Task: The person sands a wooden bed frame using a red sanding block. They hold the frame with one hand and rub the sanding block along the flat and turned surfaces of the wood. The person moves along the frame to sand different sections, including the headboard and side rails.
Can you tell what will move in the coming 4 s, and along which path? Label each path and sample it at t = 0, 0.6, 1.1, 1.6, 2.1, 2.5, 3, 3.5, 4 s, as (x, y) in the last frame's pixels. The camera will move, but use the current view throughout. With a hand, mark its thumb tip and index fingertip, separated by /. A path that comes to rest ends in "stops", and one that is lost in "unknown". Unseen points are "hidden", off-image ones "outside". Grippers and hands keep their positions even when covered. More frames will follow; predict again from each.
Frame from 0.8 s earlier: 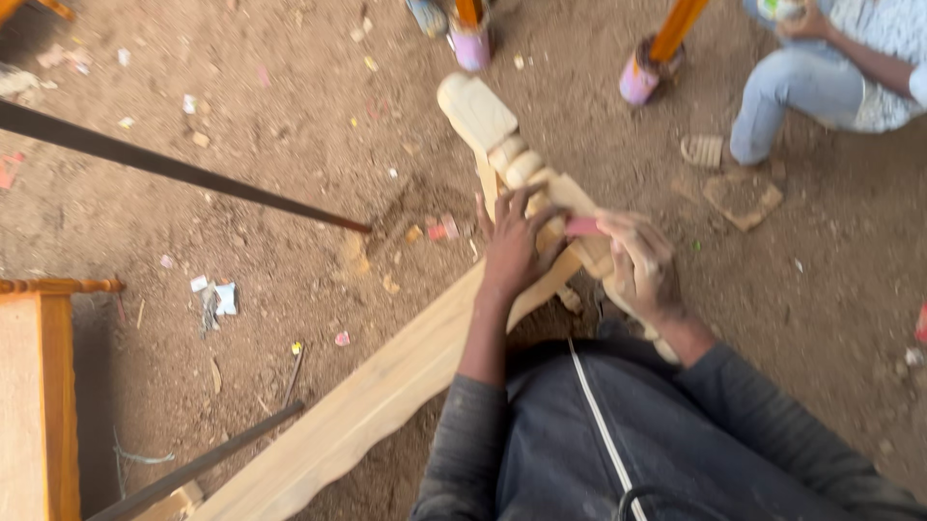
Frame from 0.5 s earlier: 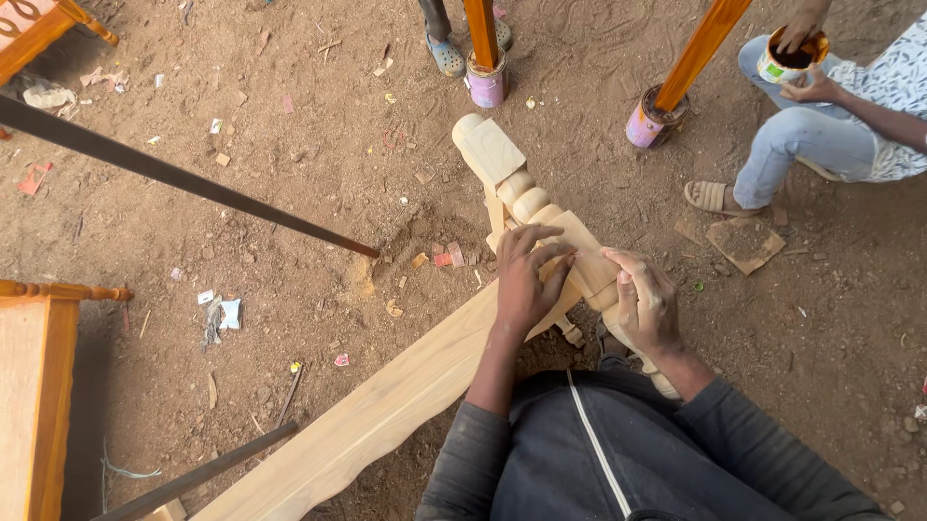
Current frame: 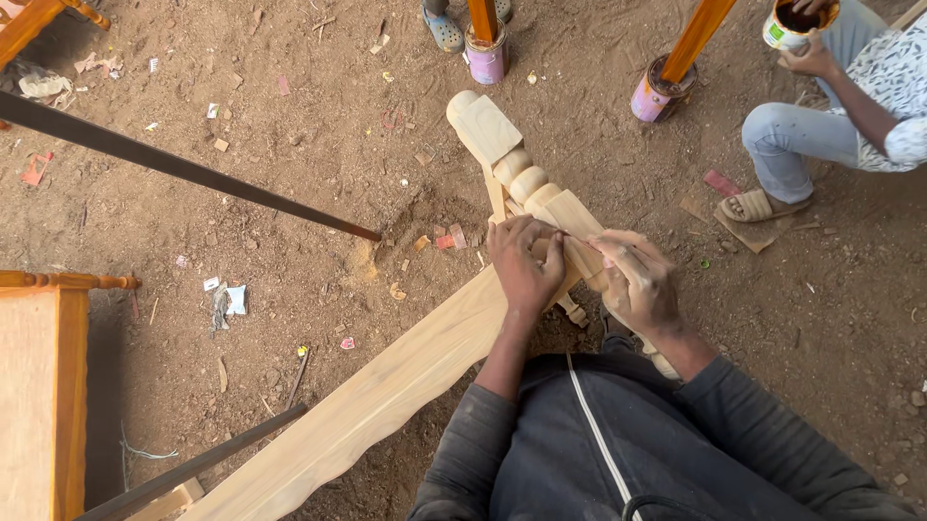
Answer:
red sandpaper piece: (582, 240) (582, 259) (584, 205) (598, 215) (593, 203) (595, 204) (571, 188) (563, 184) (554, 185)
left hand: (558, 236)/(555, 236) (496, 346)/(457, 269) (496, 361)/(462, 280) (498, 359)/(465, 280) (496, 357)/(464, 280) (498, 357)/(463, 283) (498, 362)/(465, 286) stops
right hand: (608, 255)/(597, 240) (599, 268)/(592, 248) (574, 255)/(602, 197) (593, 255)/(613, 202) (605, 222)/(596, 194) (591, 221)/(592, 179) (566, 227)/(585, 172) (571, 218)/(575, 169) (566, 236)/(574, 169)

